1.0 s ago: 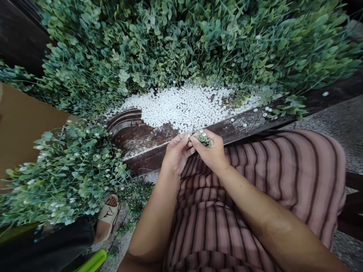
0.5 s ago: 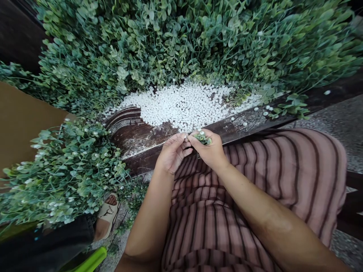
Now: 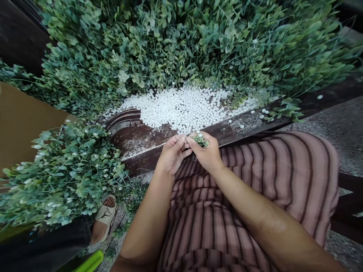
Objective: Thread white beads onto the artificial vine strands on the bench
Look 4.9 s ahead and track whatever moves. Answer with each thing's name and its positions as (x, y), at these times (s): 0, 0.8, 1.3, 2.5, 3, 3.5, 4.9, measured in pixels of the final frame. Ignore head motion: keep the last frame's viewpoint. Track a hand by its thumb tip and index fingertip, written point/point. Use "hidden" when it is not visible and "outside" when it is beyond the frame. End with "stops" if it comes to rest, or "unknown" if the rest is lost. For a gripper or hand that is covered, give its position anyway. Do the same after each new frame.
left hand: (187, 139)/(185, 140) (183, 137)/(182, 138) outside (114, 122)/(111, 117) (133, 146)/(121, 141) (124, 152)/(120, 146) (162, 114)/(163, 112)

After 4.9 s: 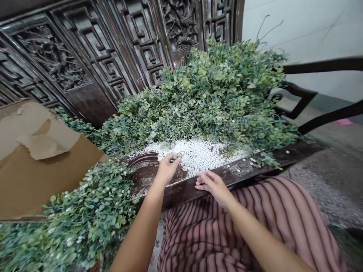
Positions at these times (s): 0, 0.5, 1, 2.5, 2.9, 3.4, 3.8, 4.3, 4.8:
artificial vine sprig: (174, 159) (194, 187) (187, 181) (207, 188) (206, 190) (208, 192) stops
left hand: (181, 159)/(181, 158) (200, 191)/(205, 181) (190, 183)/(190, 177) (185, 170)/(186, 171) (201, 180)/(199, 176) (206, 184)/(204, 179) stops
right hand: (200, 174)/(198, 177) (208, 177)/(210, 175) (217, 169)/(217, 172) (214, 178)/(216, 183) (207, 182)/(207, 184) (205, 183)/(205, 189) stops

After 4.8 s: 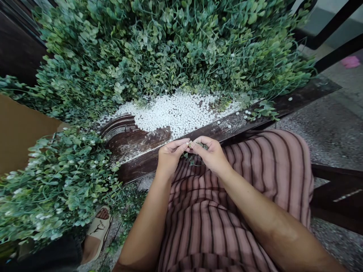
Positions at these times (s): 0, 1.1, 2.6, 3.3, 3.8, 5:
left hand: (190, 144)/(188, 140) (192, 144)/(190, 141) (189, 152)/(187, 145) (189, 147)/(187, 143) (171, 137)/(173, 134) (177, 134)/(179, 133)
right hand: (189, 144)/(191, 148) (188, 144)/(191, 150) (203, 135)/(198, 149) (191, 150)/(186, 149) (190, 149)/(186, 153) (190, 146)/(188, 151)

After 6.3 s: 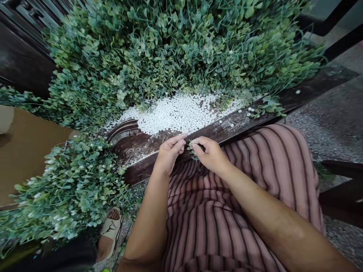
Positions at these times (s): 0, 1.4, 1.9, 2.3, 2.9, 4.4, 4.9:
left hand: (187, 141)/(186, 135) (188, 145)/(186, 143) (190, 146)/(187, 143) (190, 146)/(188, 142) (188, 146)/(189, 142) (187, 143)/(186, 141) (190, 145)/(187, 144)

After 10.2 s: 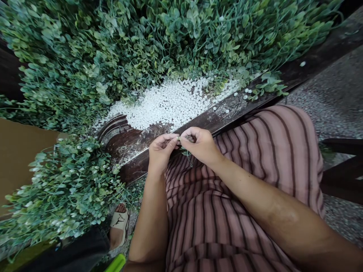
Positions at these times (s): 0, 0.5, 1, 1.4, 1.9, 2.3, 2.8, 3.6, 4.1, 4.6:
artificial vine sprig: (184, 148) (184, 148) (185, 148) (187, 151) (179, 151) (195, 149) (205, 158) (209, 163) (202, 161) (201, 161)
small white bead: hidden hidden hidden hidden hidden hidden hidden (174, 138) (182, 143) (182, 142)
left hand: (180, 139)/(177, 136) (180, 137)/(177, 135) (181, 139)/(178, 136) (181, 139)/(179, 137) (183, 145)/(186, 146) (197, 145)/(197, 152) (164, 136)/(167, 133) (174, 137)/(171, 134) (184, 141)/(178, 142) (184, 139)/(180, 140)
right hand: (182, 139)/(181, 141) (181, 138)/(181, 140) (182, 139)/(182, 142) (181, 139)/(180, 142) (179, 162)/(181, 165) (185, 134)/(189, 134) (187, 131)/(189, 140) (186, 136)/(186, 146) (188, 139)/(186, 145) (189, 138)/(186, 143)

